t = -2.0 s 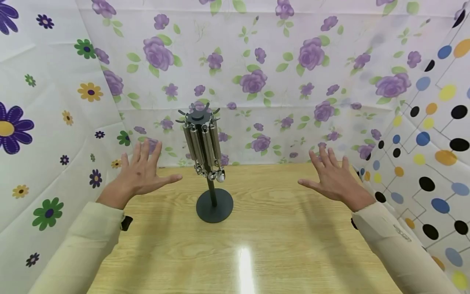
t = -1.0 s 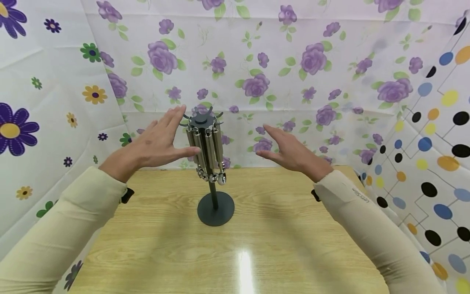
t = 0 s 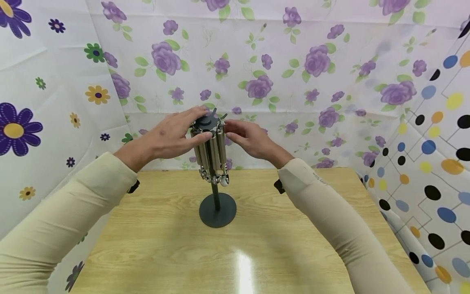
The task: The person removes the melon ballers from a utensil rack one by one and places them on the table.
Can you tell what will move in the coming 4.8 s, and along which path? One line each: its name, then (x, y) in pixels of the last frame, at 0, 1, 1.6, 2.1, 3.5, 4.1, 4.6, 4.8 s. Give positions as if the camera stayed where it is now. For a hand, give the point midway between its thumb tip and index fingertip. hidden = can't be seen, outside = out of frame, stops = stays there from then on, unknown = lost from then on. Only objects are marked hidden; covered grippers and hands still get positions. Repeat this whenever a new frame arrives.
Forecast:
small steel melon baller: (223, 145) (237, 142) (250, 149) (251, 163) (245, 207) (247, 215) (249, 219) (249, 219)
right hand: (222, 128) (233, 131) (245, 138) (246, 152) (240, 190) (242, 198) (243, 204) (244, 199)

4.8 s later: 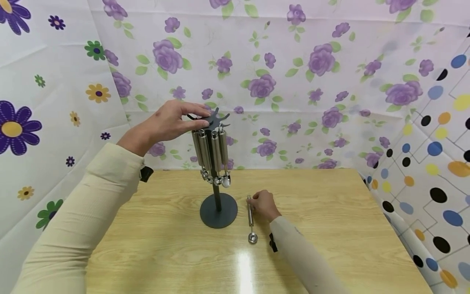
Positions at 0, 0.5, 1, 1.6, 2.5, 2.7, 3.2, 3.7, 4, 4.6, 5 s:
large steel scoop: (223, 154) (223, 154) (223, 156) (236, 157) (260, 173) (262, 179) (265, 195) (264, 206) (265, 209) (266, 216) (266, 219)
right hand: (246, 199) (235, 159) (219, 157) (231, 158) (255, 174) (258, 179) (260, 191) (260, 200) (261, 203) (263, 207) (262, 211)

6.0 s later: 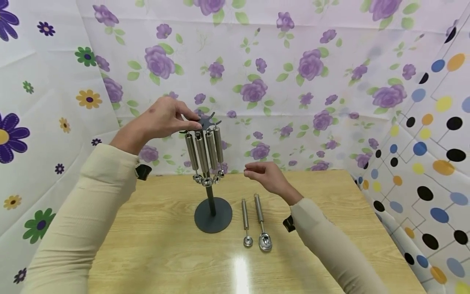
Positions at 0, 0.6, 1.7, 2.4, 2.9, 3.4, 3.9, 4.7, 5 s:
small steel melon baller: (219, 151) (219, 151) (220, 151) (227, 151) (235, 156) (243, 163) (252, 169) (259, 178) (261, 185)
right hand: (242, 169) (231, 153) (216, 152) (223, 152) (231, 157) (239, 165) (246, 171) (253, 180) (255, 184)

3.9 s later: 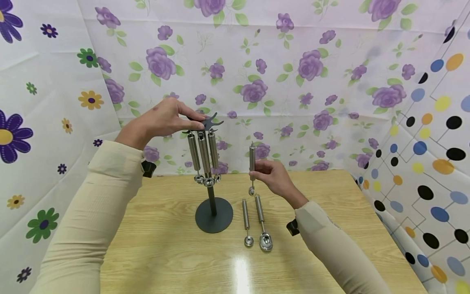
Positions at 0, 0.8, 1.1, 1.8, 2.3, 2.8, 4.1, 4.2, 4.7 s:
small steel melon baller: (252, 168) (259, 178) (262, 184) (268, 196) (272, 202) (273, 209) (274, 218) stops
right hand: (246, 171) (253, 180) (256, 184) (262, 196) (267, 201) (268, 207) (269, 214) stops

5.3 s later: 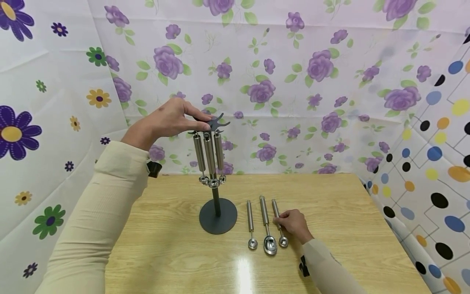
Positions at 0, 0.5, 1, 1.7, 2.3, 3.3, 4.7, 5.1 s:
small steel melon baller: (220, 156) (220, 156) (220, 156) (220, 156) (220, 156) (222, 153) (235, 155) (248, 169)
right hand: (273, 219) (275, 207) (265, 183) (247, 158) (234, 150) (217, 151) (232, 157) (244, 169)

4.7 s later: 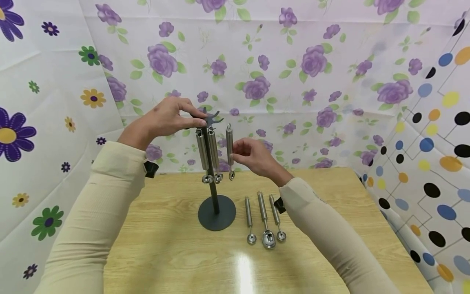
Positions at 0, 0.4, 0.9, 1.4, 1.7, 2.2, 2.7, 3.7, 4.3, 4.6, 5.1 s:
small steel melon baller: (230, 152) (243, 165) (257, 176) (270, 183) (277, 186) (284, 196) (287, 205) (288, 213) (288, 218) stops
right hand: (228, 154) (241, 166) (254, 176) (266, 181) (273, 185) (280, 193) (283, 200) (284, 208) (283, 212) stops

